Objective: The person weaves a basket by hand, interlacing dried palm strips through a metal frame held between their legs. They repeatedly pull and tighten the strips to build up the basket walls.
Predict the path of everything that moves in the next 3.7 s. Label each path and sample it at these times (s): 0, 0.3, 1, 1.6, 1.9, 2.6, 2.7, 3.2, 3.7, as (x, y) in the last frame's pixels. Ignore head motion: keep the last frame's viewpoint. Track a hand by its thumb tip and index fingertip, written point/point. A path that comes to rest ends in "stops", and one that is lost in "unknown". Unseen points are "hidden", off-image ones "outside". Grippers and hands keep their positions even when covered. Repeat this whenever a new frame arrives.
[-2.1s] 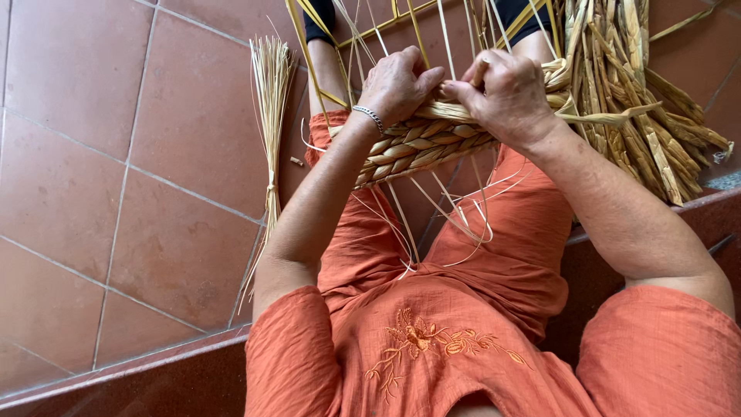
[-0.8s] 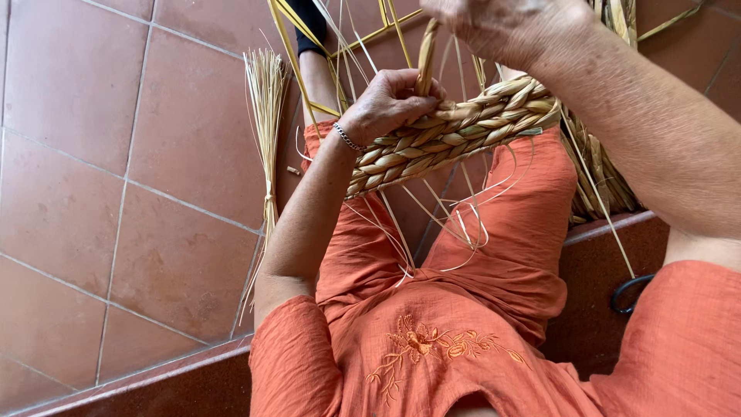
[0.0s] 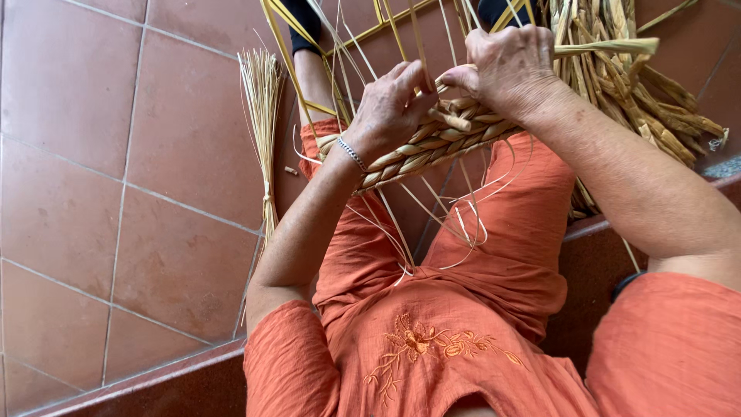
woven basket on yellow metal frame: (433, 125) (431, 123) (442, 124) (444, 123) (443, 122) (406, 121) (402, 124) (380, 148) (366, 159)
dried palm strip with thin tip: (556, 51) (565, 111) (543, 102) (519, 77) (549, 92) (506, 110) (498, 112) (509, 186) (487, 203)
left hand: (433, 92)/(425, 85) (428, 67)/(417, 61) (449, 94)/(442, 85) (467, 91)/(456, 78) (454, 89)/(442, 84) (299, 113)/(287, 101) (295, 121)/(301, 116) (281, 129)/(293, 129) (279, 142)/(290, 140)
right hand: (440, 83)/(481, 67) (467, 97)/(483, 98) (453, 81)/(459, 72) (474, 63)/(485, 61) (463, 78)/(494, 73) (482, 77)/(506, 82) (472, 80)/(494, 86) (449, 131)/(471, 141) (551, 120)/(550, 124)

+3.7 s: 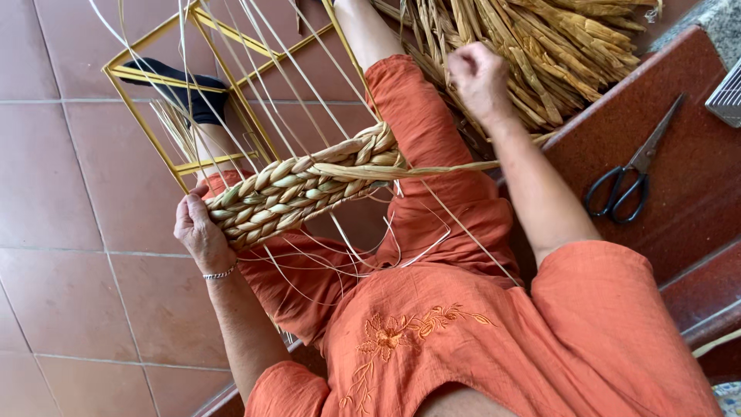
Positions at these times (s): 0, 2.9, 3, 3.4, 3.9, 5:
woven basket on yellow metal frame: (289, 174) (272, 164) (272, 164) (284, 163) (291, 164) (286, 168)
dried palm strip with thin tip: (423, 170) (423, 170) (420, 91) (444, 89) (441, 88) (424, 69)
left hand: (193, 196)/(205, 188) (276, 186)/(268, 183) (286, 175)/(280, 174) (274, 131)/(273, 125) (298, 153)/(286, 154) (308, 135)/(312, 129)

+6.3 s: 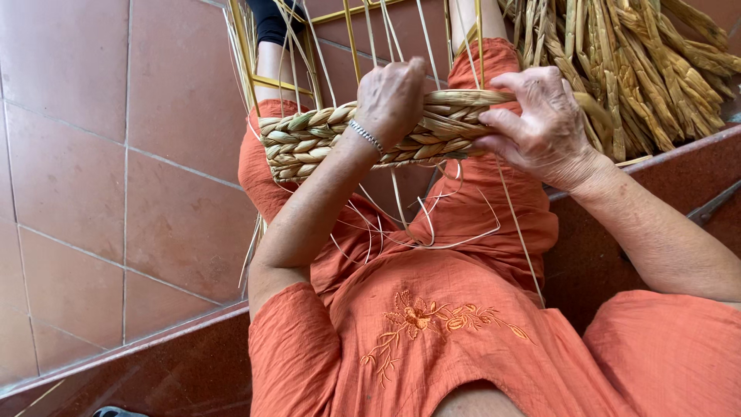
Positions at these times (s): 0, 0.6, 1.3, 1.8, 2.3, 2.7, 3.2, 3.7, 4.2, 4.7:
dried palm strip with thin tip: (556, 95) (475, 54) (568, 73) (534, 124) (561, 54) (486, 45) (502, 51) (537, 74) (565, 95) (520, 102)
dried palm strip: (509, 102) (514, 105) (514, 105) (502, 129) (535, 123) stops
left hand: (409, 79)/(413, 76) (442, 94)/(450, 80) (444, 103)/(432, 93) (444, 82)/(432, 38) (475, 94)/(472, 75) (475, 84)/(463, 81) (458, 71)/(461, 57) (404, 106)/(410, 98) (406, 108)/(412, 100) (478, 91)/(479, 47)
right hand: (475, 141)/(494, 118) (491, 32)/(486, 12) (486, 95)/(502, 83) (486, 131)/(503, 106) (550, 70)/(569, 52) (482, 82)/(476, 74) (507, 63)/(498, 66) (550, 70)/(540, 75) (634, 50)/(615, 62) unknown

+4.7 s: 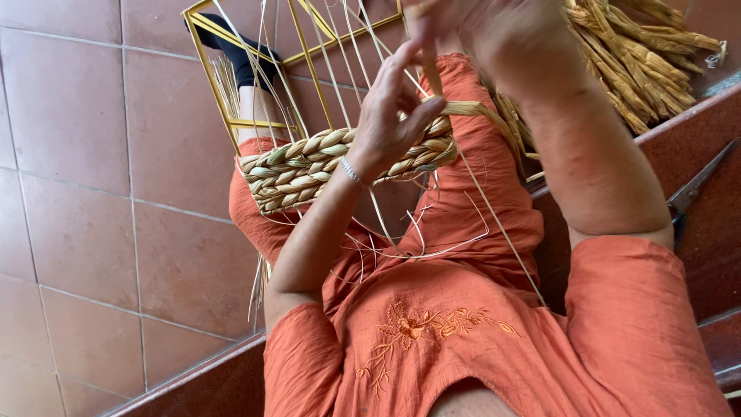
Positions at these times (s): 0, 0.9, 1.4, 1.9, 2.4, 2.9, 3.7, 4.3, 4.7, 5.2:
dried palm strip with thin tip: (460, 100) (346, 137) (370, 276) (370, 276) (370, 276) (314, 188) (308, 48) (287, 138) (272, 132) (273, 157)
dried palm strip: (492, 116) (488, 60) (491, 87) (428, 89) (205, 157) (261, 156) (271, 169) (273, 167) (269, 141) (330, 54)
left hand: (426, 95)/(418, 55) (398, 131)/(409, 123) (426, 80)/(417, 55) (429, 132)/(418, 116) (191, 146)/(247, 122) (201, 185)/(218, 177) (344, 76)/(357, 84) (351, 122)/(338, 124) (336, 131)/(327, 133) (366, 79)/(358, 76)

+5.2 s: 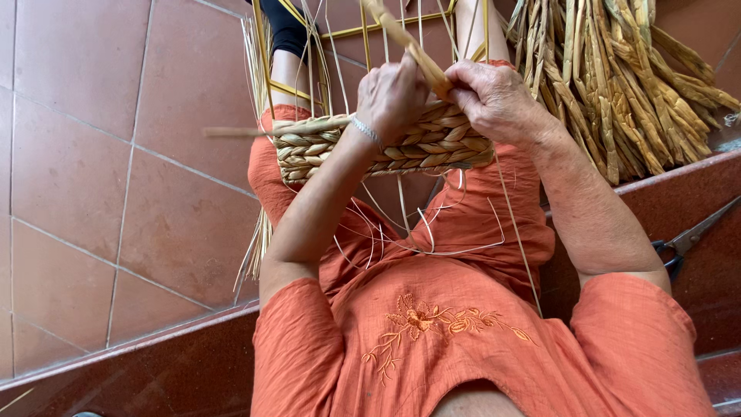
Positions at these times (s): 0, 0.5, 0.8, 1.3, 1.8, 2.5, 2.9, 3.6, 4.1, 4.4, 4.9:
dried palm strip with thin tip: (313, 130) (319, 190) (304, 177) (324, 151) (330, 116) (356, 36) (316, 105) (307, 121) (290, 150) (332, 139) (311, 151)
dried palm strip: (405, 41) (382, 48) (396, 70) (352, 143) (328, 120) (320, 152) (330, 161) (325, 126) (358, 59) (325, 55) (287, 104)
left hand: (422, 75)/(414, 70) (376, 76)/(405, 97) (401, 100)/(401, 45) (365, 135)/(356, 131) (350, 100)/(351, 109) (386, 81)/(400, 91) (370, 109)/(355, 84) (332, 133)/(307, 132) (394, 73)/(382, 73) (348, 71)/(369, 83) (350, 105)/(342, 89)
right hand: (450, 91)/(443, 88) (442, 82)/(436, 86) (433, 100)/(436, 101) (442, 79)/(443, 86) (422, 95)/(418, 90) (421, 80)/(418, 80) (422, 90)/(415, 87) (409, 87)/(402, 82) (406, 95)/(404, 89) (406, 86)/(403, 83) (400, 90)/(404, 90)

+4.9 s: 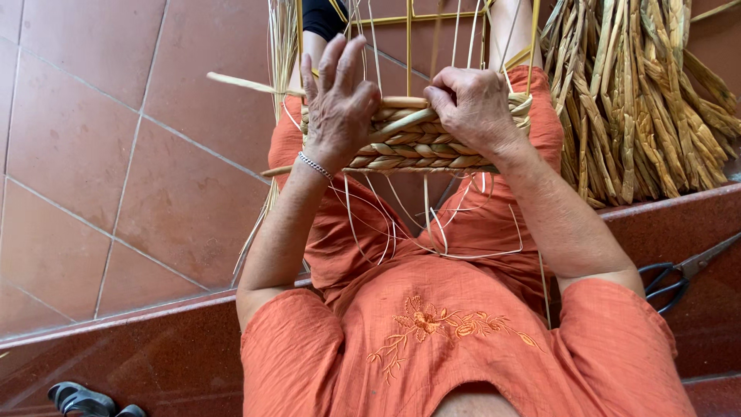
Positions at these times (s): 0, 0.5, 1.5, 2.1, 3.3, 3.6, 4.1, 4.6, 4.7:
dried palm strip with thin tip: (342, 145) (345, 139) (381, 53) (344, 103) (354, 144) (352, 132) (335, 134) (357, 58) (367, 58)
dried palm strip: (313, 95) (327, 119) (343, 123) (317, 151) (342, 111) (278, 91) (298, 157) (291, 137) (295, 141)
left hand: (377, 103)/(372, 86) (371, 138)/(356, 126) (395, 88)/(390, 89) (348, 130)/(337, 131) (338, 94)/(355, 100) (351, 89)/(338, 66) (362, 150)/(345, 131) (384, 79)/(374, 86) (383, 70)/(373, 76)
right hand: (430, 93)/(433, 93) (418, 95)/(419, 90) (435, 88)/(434, 75) (426, 95)/(420, 85) (402, 95)/(394, 100) (394, 97)/(399, 101) (395, 91)/(387, 76) (397, 99)/(390, 88) (397, 96)/(395, 84)

